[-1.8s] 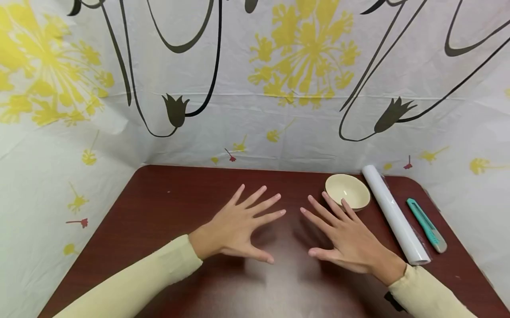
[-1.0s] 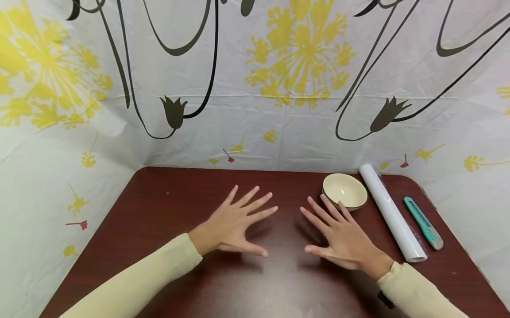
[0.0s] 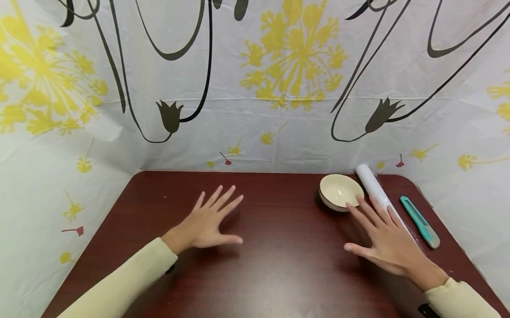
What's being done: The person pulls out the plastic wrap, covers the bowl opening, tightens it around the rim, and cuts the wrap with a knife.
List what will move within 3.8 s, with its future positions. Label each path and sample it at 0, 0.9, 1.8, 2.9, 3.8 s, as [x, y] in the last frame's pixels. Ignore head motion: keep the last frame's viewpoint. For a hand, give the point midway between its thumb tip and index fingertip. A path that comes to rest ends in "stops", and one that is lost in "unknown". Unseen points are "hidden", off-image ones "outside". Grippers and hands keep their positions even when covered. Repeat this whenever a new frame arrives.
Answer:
cream ceramic bowl: [341, 192] [341, 192] [342, 192] [330, 206] [310, 240]
roll of plastic wrap: [385, 207] [385, 207] [388, 209] [378, 213] [347, 213]
left hand: [248, 217] [310, 181] [329, 184] [317, 200] [297, 230]
right hand: [352, 223] [417, 220] [412, 236] [401, 240] [376, 238]

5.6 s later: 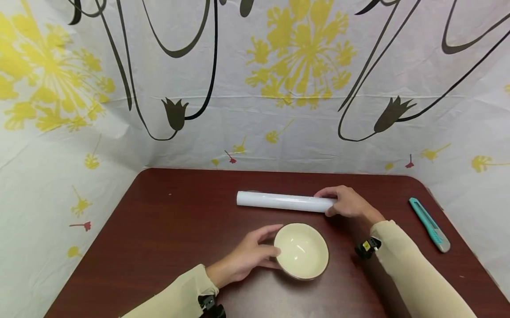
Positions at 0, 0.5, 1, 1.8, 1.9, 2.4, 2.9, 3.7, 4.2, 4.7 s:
roll of plastic wrap: [286, 202] [288, 203] [290, 203] [289, 203] [289, 204] [287, 205] [289, 197] stops
left hand: [287, 240] [265, 201] [266, 196] [263, 194] [263, 193] [261, 189] [261, 179] [261, 164] [262, 151] [262, 147]
right hand: [326, 207] [326, 205] [324, 203] [325, 200] [326, 200] [327, 196] [331, 184] [335, 170] [339, 157] [341, 152]

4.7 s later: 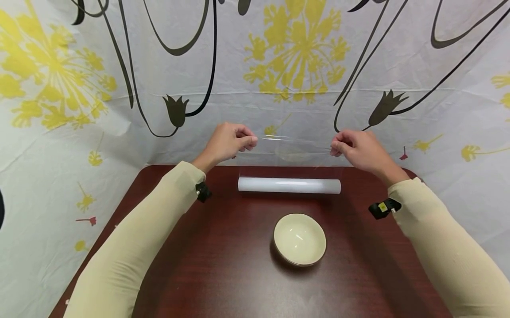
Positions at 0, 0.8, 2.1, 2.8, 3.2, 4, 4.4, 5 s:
roll of plastic wrap: [289, 185] [291, 191] [290, 195] [293, 200] [294, 203] stops
left hand: [261, 142] [262, 137] [263, 140] [263, 189] [261, 239] [260, 295] [264, 298] [261, 265]
right hand: [337, 145] [340, 141] [352, 143] [373, 188] [381, 240] [359, 290] [357, 282] [346, 276]

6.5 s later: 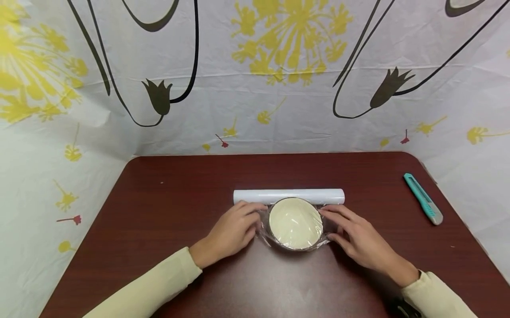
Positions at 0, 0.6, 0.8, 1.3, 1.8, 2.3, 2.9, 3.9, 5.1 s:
left hand: [260, 227] [268, 217] [268, 216] [268, 212] [267, 215] [269, 218] [274, 219] stops
right hand: [329, 224] [327, 218] [327, 217] [323, 221] [322, 221] [322, 222] [320, 223] [342, 196] [345, 202]

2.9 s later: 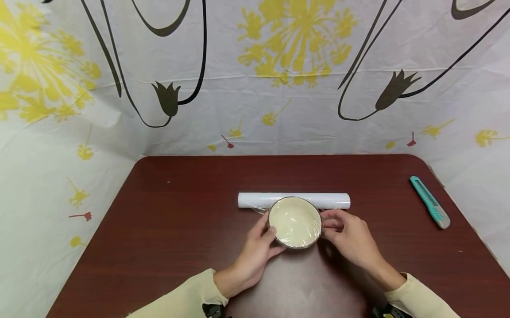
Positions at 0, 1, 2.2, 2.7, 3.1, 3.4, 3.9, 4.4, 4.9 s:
cream ceramic bowl: [295, 223] [295, 224] [294, 225] [292, 223] [290, 220] [287, 218] [284, 213] [282, 209] [281, 205]
roll of plastic wrap: [294, 196] [295, 197] [302, 193] [308, 191] [313, 192] [318, 193] [323, 199] [328, 206] [328, 211]
left hand: [277, 219] [278, 222] [278, 218] [274, 216] [273, 211] [272, 207] [271, 199] [273, 192] [274, 187]
right hand: [324, 224] [346, 197] [350, 204] [356, 210] [360, 217] [360, 223] [359, 237] [351, 240] [345, 244]

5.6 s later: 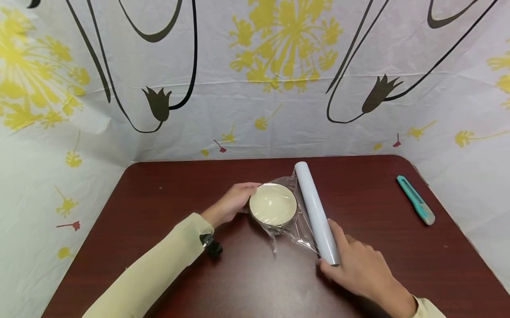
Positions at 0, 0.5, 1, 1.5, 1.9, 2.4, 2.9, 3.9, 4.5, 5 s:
roll of plastic wrap: [316, 212] [315, 211] [327, 207] [329, 208] [328, 211] [327, 212] [337, 215] stops
right hand: [329, 241] [336, 239] [340, 238] [333, 236] [342, 228] [341, 225] [340, 227] [341, 222] [404, 205] [437, 204]

